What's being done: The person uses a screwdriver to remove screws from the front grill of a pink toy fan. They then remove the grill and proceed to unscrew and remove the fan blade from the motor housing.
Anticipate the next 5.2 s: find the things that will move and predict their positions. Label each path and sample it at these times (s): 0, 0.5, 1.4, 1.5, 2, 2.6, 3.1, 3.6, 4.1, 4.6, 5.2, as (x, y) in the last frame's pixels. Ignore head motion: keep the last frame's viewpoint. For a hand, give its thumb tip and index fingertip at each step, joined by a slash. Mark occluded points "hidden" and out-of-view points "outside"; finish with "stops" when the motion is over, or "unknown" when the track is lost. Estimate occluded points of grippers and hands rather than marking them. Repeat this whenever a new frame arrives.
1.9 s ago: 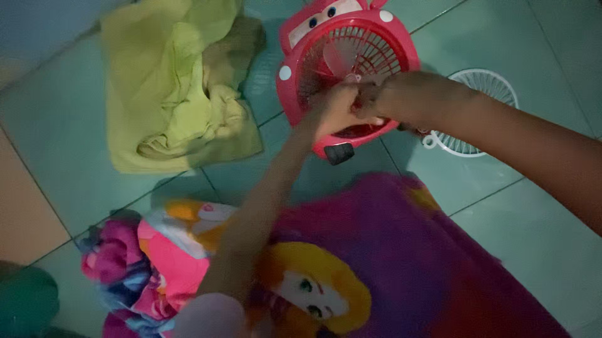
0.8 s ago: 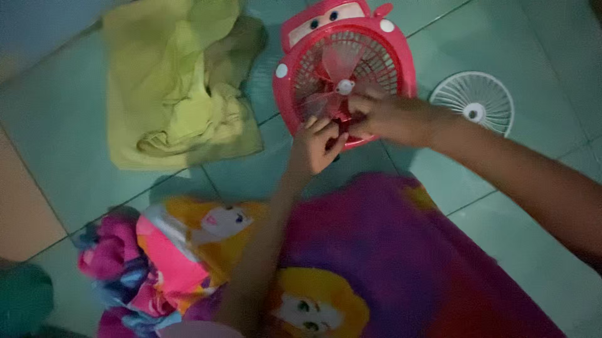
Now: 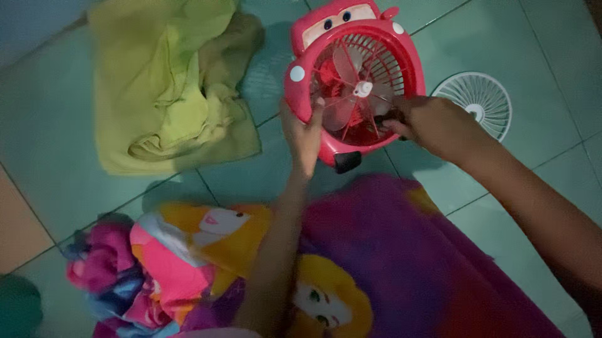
pink car-shaped toy fan: (355, 83) (362, 87) (363, 86) (362, 86) (358, 88) (359, 87) (360, 89) (364, 89) stops
black and yellow screwdriver: (388, 121) (402, 128) (394, 134) (404, 132) (401, 135) (395, 132) (391, 127) (398, 138) (406, 141) (404, 143) (395, 140)
left hand: (324, 103)/(298, 91) (338, 102)/(312, 81) (332, 101)/(306, 79) (331, 100)/(306, 78) (328, 99)/(301, 77) (325, 98)/(298, 78) (325, 100)/(300, 79) (332, 102)/(311, 77) (336, 104)/(314, 79) (336, 100)/(319, 75) (333, 103)/(314, 77)
right hand: (386, 129)/(392, 109) (398, 139)/(407, 112) (403, 132)/(412, 134) (400, 139)/(406, 126) (398, 141)/(421, 125) (390, 149)/(401, 112) (403, 152)/(394, 140) (402, 132)/(412, 133) (397, 157)/(410, 120) (405, 165)/(387, 146) (404, 160)/(398, 143)

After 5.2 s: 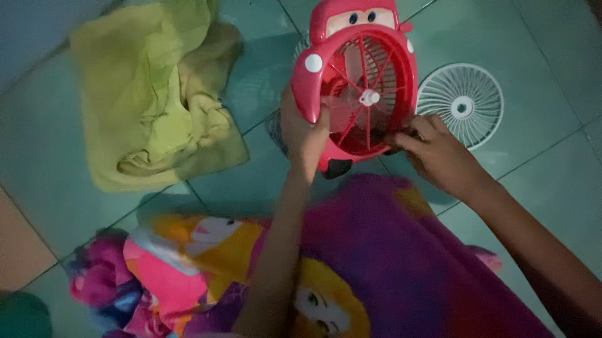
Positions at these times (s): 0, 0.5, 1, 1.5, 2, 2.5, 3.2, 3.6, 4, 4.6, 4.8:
pink car-shaped toy fan: (356, 87) (344, 83) (344, 84) (360, 89) (361, 89) (361, 90) (358, 90) (359, 90) (337, 85) stops
black and yellow screwdriver: (389, 138) (388, 129) (380, 129) (403, 144) (402, 143) (404, 141) (395, 142) (389, 143) (371, 126) (365, 130) (360, 132)
left hand: (324, 102)/(303, 76) (309, 101)/(284, 84) (310, 106)/(285, 86) (330, 106)/(317, 86) (332, 106)/(315, 82) (331, 105)/(309, 80) (328, 106)/(306, 81) (323, 105)/(302, 77) (292, 107)/(272, 88) (318, 114)/(307, 89) (370, 143)/(353, 104)
right hand: (399, 159)/(393, 141) (381, 140)/(395, 111) (393, 130)/(416, 128) (395, 155)/(398, 127) (399, 156)/(392, 130) (398, 154)/(393, 131) (405, 158)/(387, 144) (395, 139)/(412, 144) (377, 142)/(360, 110) (371, 151)/(363, 125) (361, 126)/(380, 108)

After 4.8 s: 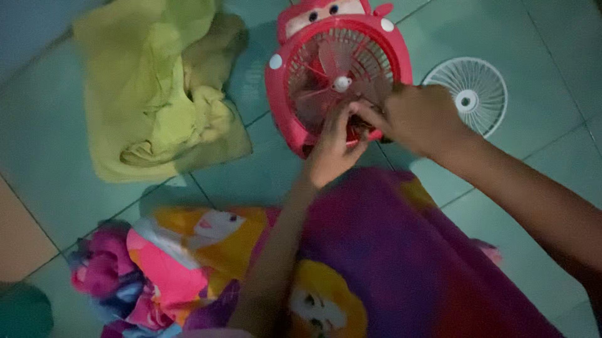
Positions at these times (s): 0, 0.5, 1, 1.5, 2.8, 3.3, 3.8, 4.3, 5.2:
pink car-shaped toy fan: (339, 77) (337, 81) (336, 80) (341, 81) (341, 82) (339, 79) (338, 80) (363, 85) (361, 86)
black and yellow screwdriver: (359, 126) (363, 128) (358, 131) (361, 131) (356, 129) (345, 119) (353, 127) (382, 140) (381, 138)
left hand: (370, 137)/(352, 99) (374, 141)/(353, 121) (361, 142)/(350, 117) (371, 145)/(365, 116) (358, 135)/(346, 109) (321, 130)/(311, 104) (303, 122)/(263, 109) (331, 131)/(300, 111) (326, 128)/(302, 107)
right hand: (360, 120)/(380, 102) (375, 141)/(355, 128) (358, 153)/(360, 111) (376, 141)/(355, 127) (353, 149)/(372, 123) (366, 137)/(349, 135) (356, 142)/(374, 131) (384, 142)/(407, 144) (386, 156)/(379, 144)

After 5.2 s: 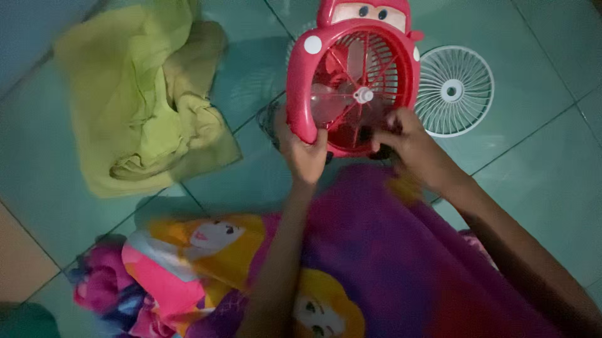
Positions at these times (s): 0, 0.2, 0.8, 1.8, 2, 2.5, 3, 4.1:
pink car-shaped toy fan: (354, 83) (355, 83) (343, 80) (344, 77) (339, 74) (340, 78) (338, 76) (333, 78)
black and yellow screwdriver: (376, 137) (383, 143) (373, 144) (362, 125) (367, 128) (351, 117) (363, 114) (349, 115)
left hand: (319, 127)/(294, 107) (319, 127)/(294, 105) (307, 120)/(277, 105) (309, 116)/(287, 103) (305, 119)/(274, 103) (335, 130)/(315, 87) (357, 128)/(343, 100) (366, 118)/(346, 91)
right hand: (382, 155)/(375, 143) (376, 147)/(379, 114) (378, 160)/(367, 130) (358, 129)/(364, 117) (373, 144)/(356, 133) (352, 126)/(352, 102) (353, 134)/(352, 101) (352, 118)/(370, 103)

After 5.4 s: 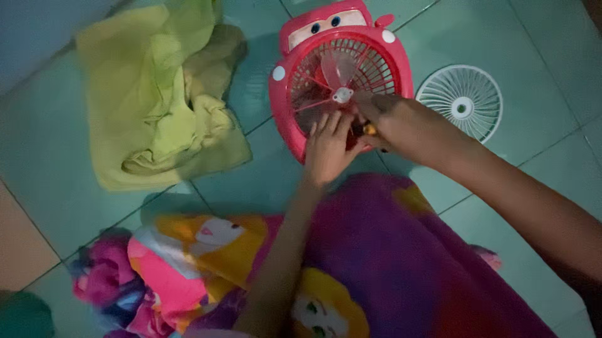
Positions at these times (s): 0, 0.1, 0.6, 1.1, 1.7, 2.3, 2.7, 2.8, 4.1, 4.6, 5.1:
pink car-shaped toy fan: (340, 84) (337, 83) (335, 83) (333, 84) (333, 84) (329, 87) (332, 85) (333, 85) (361, 88) (359, 90) (356, 87)
black and yellow screwdriver: (364, 129) (362, 133) (362, 129) (364, 132) (358, 125) (349, 136) (354, 126) (357, 125) (386, 139) (381, 146) (382, 138)
left hand: (366, 141)/(348, 112) (363, 143)/(344, 119) (360, 136)/(351, 118) (364, 142)/(350, 126) (363, 131)/(357, 105) (351, 149)/(349, 126) (359, 142)/(348, 111) (364, 146)/(342, 103) (338, 124)/(305, 96) (332, 124)/(313, 97) (324, 119)/(300, 89)
right hand: (362, 144)/(358, 110) (366, 148)/(355, 122) (372, 155)/(356, 115) (372, 148)/(357, 136) (434, 65)/(422, 89) (357, 133)/(369, 126) (348, 135)/(347, 105) (352, 139)/(351, 117) (399, 157)/(384, 139) (384, 144)/(394, 152) (375, 159)/(379, 127)

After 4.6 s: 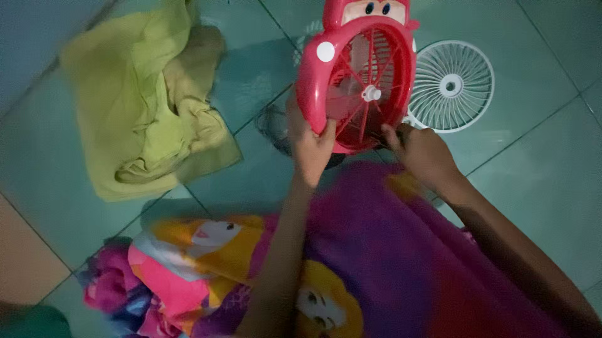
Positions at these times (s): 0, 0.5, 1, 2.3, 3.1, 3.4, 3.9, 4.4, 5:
pink car-shaped toy fan: (357, 80) (354, 76) (353, 77) (353, 78) (343, 83) (337, 82) (340, 77) (340, 78) (343, 71)
black and yellow screwdriver: (384, 137) (384, 130) (384, 142) (383, 141) (429, 130) (395, 135) (391, 128) (364, 124) hidden
left hand: (331, 117)/(309, 91) (323, 113)/(295, 83) (319, 111)/(290, 80) (311, 112)/(289, 79) (293, 114)/(270, 84) (290, 110)/(258, 88) (295, 104)/(275, 78) (294, 104)/(275, 83) (318, 116)/(305, 93)
right hand: (387, 135)/(398, 143) (377, 153)/(380, 118) (382, 146)/(389, 127) (385, 153)/(384, 134) (422, 137)/(438, 118) (390, 147)/(404, 117) (383, 140)/(395, 109) (358, 129)/(372, 117) (365, 119)/(337, 108)

